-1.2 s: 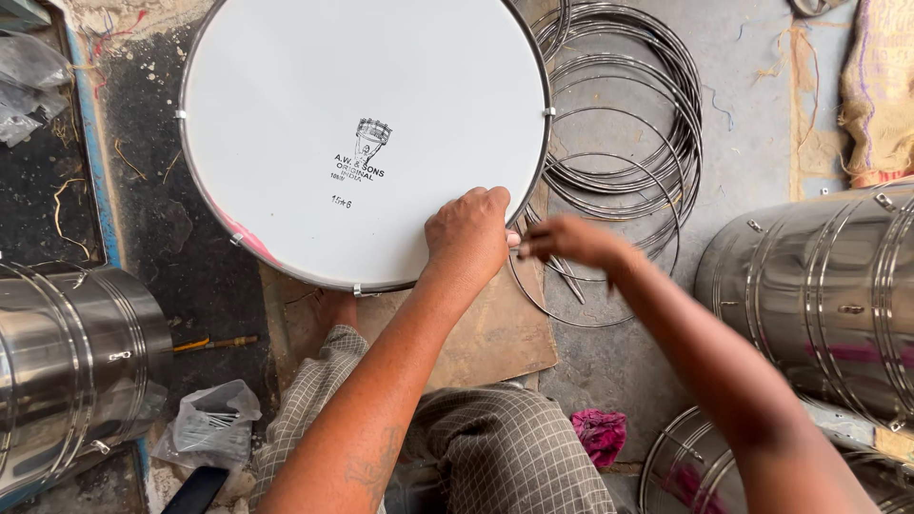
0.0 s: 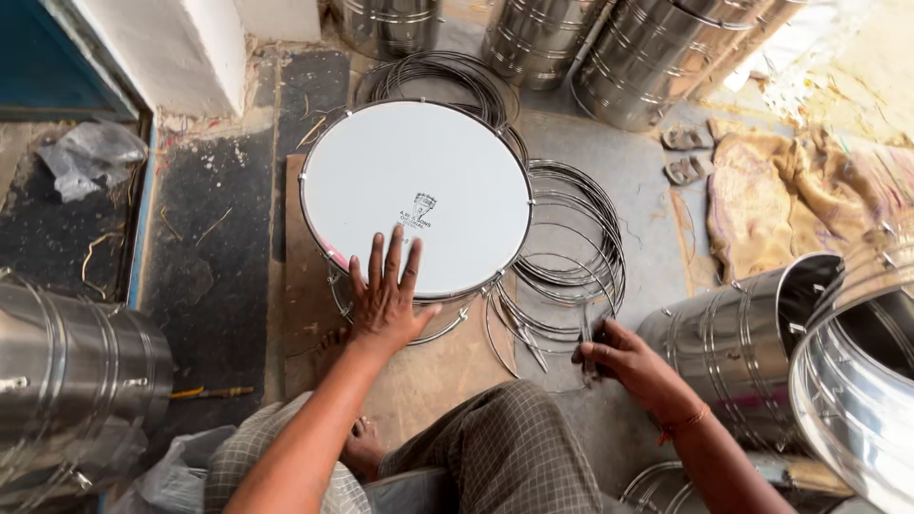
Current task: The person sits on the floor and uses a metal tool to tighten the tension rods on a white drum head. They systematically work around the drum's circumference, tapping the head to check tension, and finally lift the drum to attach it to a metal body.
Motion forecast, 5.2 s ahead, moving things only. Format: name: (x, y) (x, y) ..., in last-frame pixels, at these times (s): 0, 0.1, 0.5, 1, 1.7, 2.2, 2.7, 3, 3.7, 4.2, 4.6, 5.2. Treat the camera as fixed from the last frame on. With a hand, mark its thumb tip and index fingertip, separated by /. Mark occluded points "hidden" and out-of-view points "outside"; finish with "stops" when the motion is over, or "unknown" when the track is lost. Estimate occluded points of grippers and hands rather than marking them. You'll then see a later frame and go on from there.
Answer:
steel drum with white head: (416, 214) (416, 214) (416, 214) (429, 205) (453, 201) (522, 216) (571, 218) (546, 222) (539, 207) (571, 229) (631, 255) (678, 212)
small metal tightening tool: (588, 347) (588, 330) (557, 262) (541, 257) (549, 262) (559, 253) (573, 240) (608, 230) (651, 196) (710, 201) (818, 212) hidden
left hand: (437, 314)/(414, 243) (441, 294)/(409, 230) (441, 301)/(429, 233) (320, 215)/(307, 203) (328, 188)/(334, 177) (450, 180)/(450, 156) (539, 186)/(530, 159) (448, 192)/(437, 170) (405, 299)/(412, 302) (412, 244)/(417, 258) (480, 235)/(474, 236) (546, 227)/(531, 210)
right hand: (586, 337)/(583, 340) (586, 328)/(581, 325) (548, 268)/(543, 262) (526, 253)/(533, 258) (542, 255)/(542, 264) (611, 258)/(607, 270) (556, 249)/(573, 223) (594, 235)/(607, 214) (641, 206)/(651, 186) (688, 216)/(698, 202) (780, 231)/(784, 221) (773, 197)/(770, 202)

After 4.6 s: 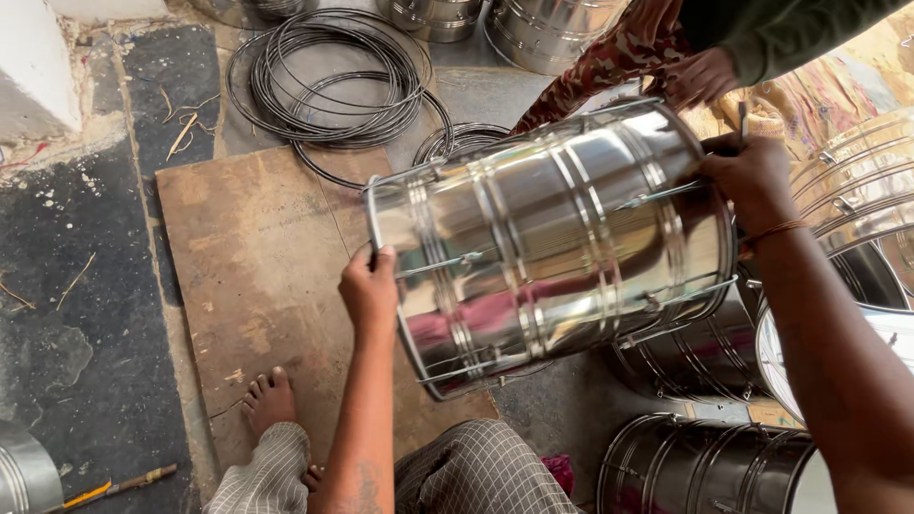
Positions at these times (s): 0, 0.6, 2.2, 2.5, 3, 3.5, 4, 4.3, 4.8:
steel drum with white head: (550, 246) (594, 179) outside stops
open steel drum shell: (850, 271) (850, 271) (850, 271) outside outside (703, 370) (330, 204) (348, 218) (295, 246)
small metal tightening tool: (731, 137) hidden hidden hidden hidden (433, 359) (341, 346) (370, 377) (379, 424)
left hand: (386, 248)/(381, 249) (456, 223)/(436, 206) (287, 342)/(260, 347) (300, 352)/(254, 361) (251, 382)/(264, 374) (444, 385)/(431, 341) (311, 331)/(321, 318) (350, 342)/(356, 337) (394, 380)/(402, 382)
right hand: (699, 165)/(700, 152) (685, 130)/(683, 135) outside outside outside outside (375, 242)/(370, 214) (297, 326)/(293, 305) (303, 375)/(288, 368)

